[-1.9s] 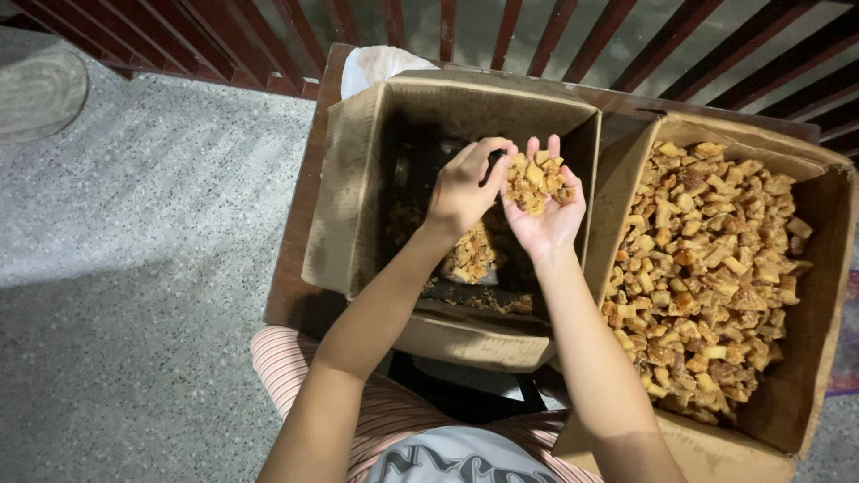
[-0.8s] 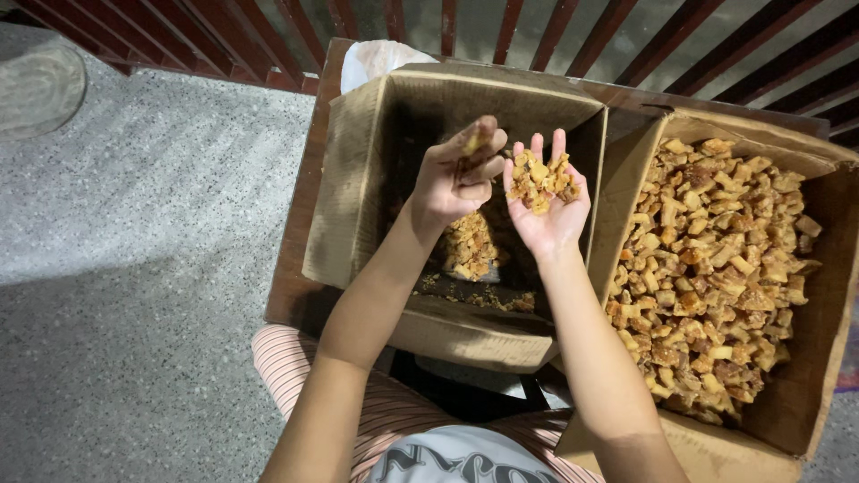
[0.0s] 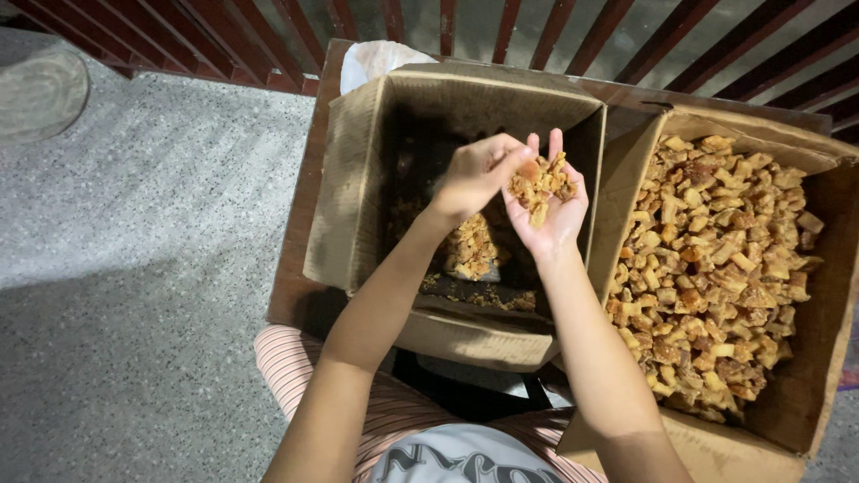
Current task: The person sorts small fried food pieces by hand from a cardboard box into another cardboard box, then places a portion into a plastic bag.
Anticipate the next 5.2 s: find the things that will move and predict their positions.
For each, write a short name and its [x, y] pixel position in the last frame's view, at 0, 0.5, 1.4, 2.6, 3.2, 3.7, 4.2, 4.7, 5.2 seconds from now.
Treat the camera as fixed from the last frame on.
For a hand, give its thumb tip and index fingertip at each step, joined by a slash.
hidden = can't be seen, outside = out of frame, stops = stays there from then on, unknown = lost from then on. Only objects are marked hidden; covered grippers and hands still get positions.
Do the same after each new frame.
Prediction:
left hand: [523, 155]/[524, 161] [510, 151]/[519, 152] [540, 158]/[536, 172] [544, 194]/[540, 171] [531, 168]/[544, 155] [534, 172]/[533, 160] [479, 134]/[501, 135] [709, 245]/[711, 218] [482, 160]/[507, 150]
right hand: [566, 163]/[558, 130] [568, 164]/[566, 131] [570, 163]/[563, 128] [559, 159]/[537, 129] [552, 156]/[532, 132] [547, 158]/[530, 130] [555, 164]/[547, 136] [565, 170]/[558, 141] [582, 167]/[581, 134]

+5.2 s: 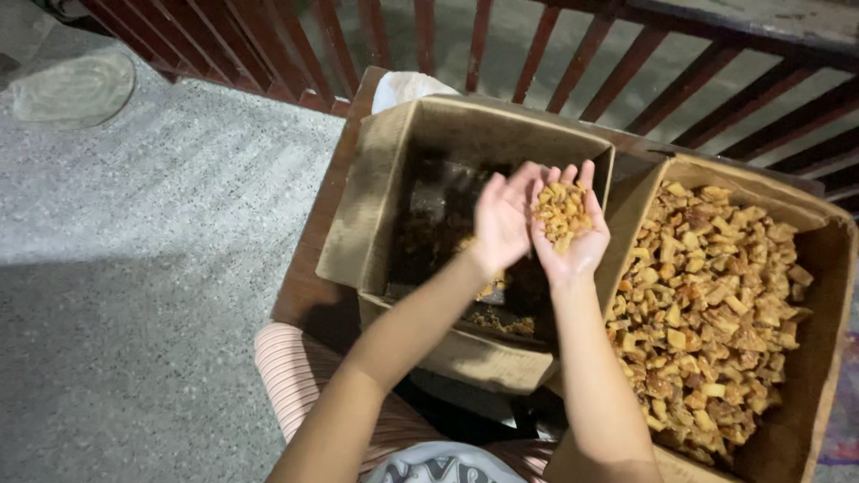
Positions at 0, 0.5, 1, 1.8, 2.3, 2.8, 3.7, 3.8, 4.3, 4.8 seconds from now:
handful of small fried pieces: [561, 212] [545, 214] [515, 199] [517, 201] [515, 200] [506, 192] [493, 203] [492, 203] hidden hidden
left hand: [500, 178]/[523, 171] [516, 183]/[546, 169] [499, 168]/[528, 139] [507, 167]/[546, 145] [501, 166]/[539, 145] [490, 159]/[531, 136] [499, 178]/[505, 175] [496, 178]/[502, 181] [481, 237]/[472, 216] [477, 254]/[476, 237]
right hand: [591, 192]/[592, 162] [591, 197]/[568, 172] [588, 183]/[587, 159] [583, 179]/[601, 171] [552, 188]/[552, 186] [613, 191]/[603, 179] [531, 246]/[531, 223] [524, 256]/[520, 236] [524, 234]/[532, 222] [540, 202]/[529, 198]

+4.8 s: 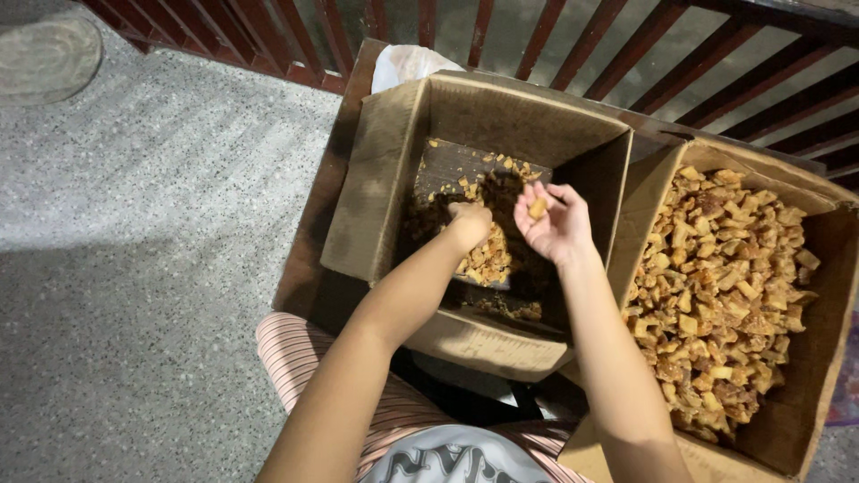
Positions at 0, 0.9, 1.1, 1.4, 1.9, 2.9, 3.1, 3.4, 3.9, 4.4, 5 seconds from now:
handful of larger fried chunks: [538, 208] [584, 201] [585, 203] [588, 204] [560, 193] [583, 194] [563, 197] [575, 186] [576, 187] [582, 189] [568, 198]
left hand: [478, 241]/[477, 223] [493, 269]/[502, 256] [488, 260]/[502, 249] [484, 245]/[491, 235] [534, 170]/[544, 130] [528, 205]/[525, 198] [550, 180]/[560, 152] [510, 215]/[512, 203] [513, 252]/[516, 250] [509, 266]/[507, 265] [563, 198]/[576, 161]
right hand: [550, 189]/[538, 185] [598, 186]/[597, 156] [599, 187]/[599, 160] [603, 188]/[604, 162] [583, 183]/[566, 151] [604, 179]/[599, 152] [584, 180]/[569, 160] [602, 170]/[588, 148] [600, 172]/[592, 145] [600, 177]/[599, 151] [587, 173]/[575, 158]

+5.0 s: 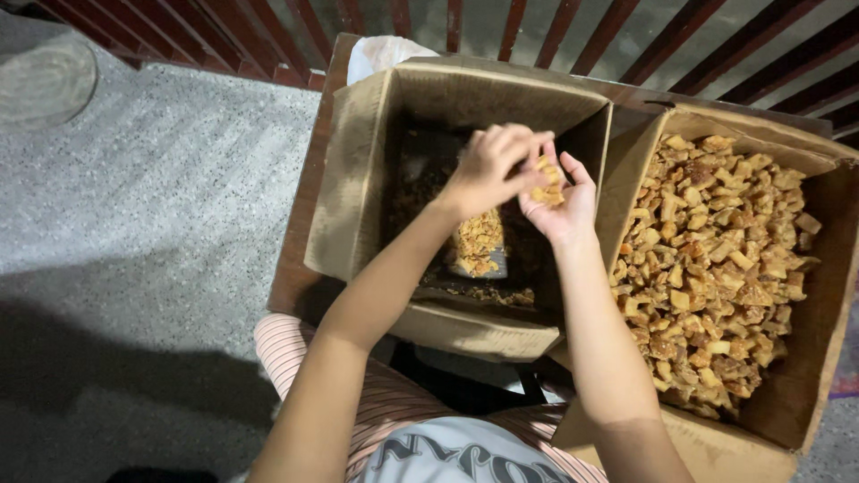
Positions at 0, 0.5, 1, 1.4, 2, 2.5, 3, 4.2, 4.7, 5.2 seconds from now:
handful of larger fried chunks: [548, 182] [555, 184] [543, 179] [590, 185] hidden hidden hidden hidden hidden hidden
left hand: [537, 184]/[547, 145] [468, 266]/[472, 260] [510, 173]/[518, 159] [462, 113]/[468, 86] [430, 111]/[441, 81] [427, 112]/[436, 87] [430, 112]/[440, 84] [489, 138]/[496, 127] [516, 193]/[512, 182] [487, 138]/[485, 127]
right hand: [565, 155]/[550, 141] [569, 159]/[565, 147] [571, 153]/[554, 141] [591, 158]/[597, 143] [673, 229]/[692, 212] [463, 170]/[489, 144] [431, 266]/[427, 216] [535, 143]/[511, 137] [537, 147]/[524, 129] [538, 144]/[523, 118]

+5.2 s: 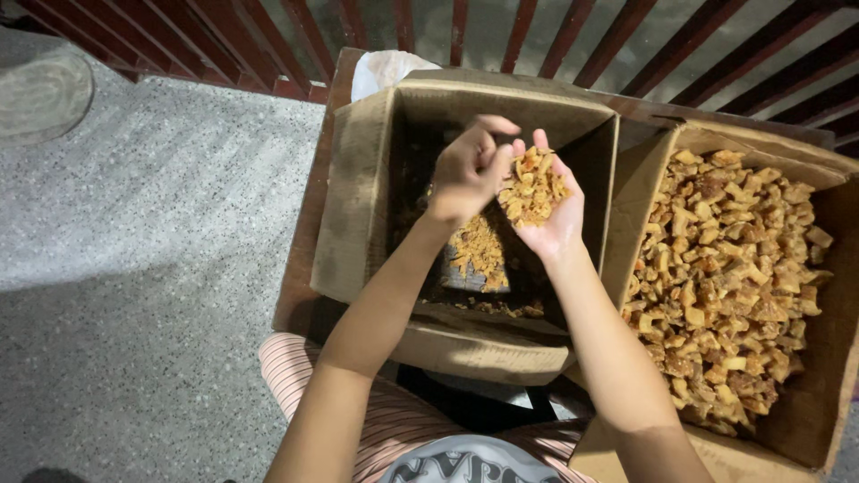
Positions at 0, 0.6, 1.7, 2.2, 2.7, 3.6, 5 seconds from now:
handful of small fried pieces: [533, 186] [529, 188] [540, 184] [543, 184] [553, 180] stops
left hand: [505, 150]/[503, 139] [527, 143]/[523, 147] [542, 201]/[549, 187] [471, 128]/[483, 121] [528, 183]/[529, 172] [475, 131]/[486, 149] [526, 196]/[532, 175]
right hand: [555, 156]/[540, 130] [549, 155]/[531, 131] [553, 158]/[536, 139] [562, 156]/[553, 136] [571, 154]/[562, 131] [574, 155]/[569, 133] [573, 150]/[557, 122]

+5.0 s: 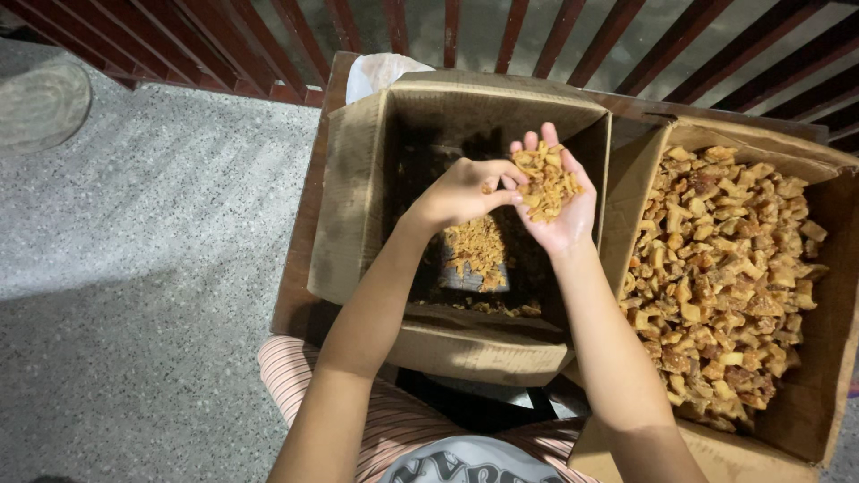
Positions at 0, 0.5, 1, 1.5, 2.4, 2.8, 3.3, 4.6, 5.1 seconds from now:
handful of small fried pieces: [546, 180] [541, 179] [550, 182] [552, 182] [550, 186] [547, 195] [546, 190] [532, 191] [499, 182]
few fried chunks: hidden hidden [470, 171] hidden hidden [448, 168] [716, 265] hidden hidden
left hand: [521, 198]/[527, 177] [499, 151]/[509, 151] [477, 144]/[486, 151] [520, 174]/[519, 165] [495, 144]/[504, 135] [434, 136]/[448, 133] [730, 218]/[779, 228] [521, 150]/[554, 133] [478, 141]/[518, 109]
right hand: [567, 151]/[551, 123] [562, 154]/[549, 127] [567, 155]/[554, 128] [570, 154]/[549, 126] [564, 159]/[554, 131] [552, 173]/[552, 168] [552, 168]/[548, 164] [599, 199]/[570, 164] [534, 188]/[539, 162]

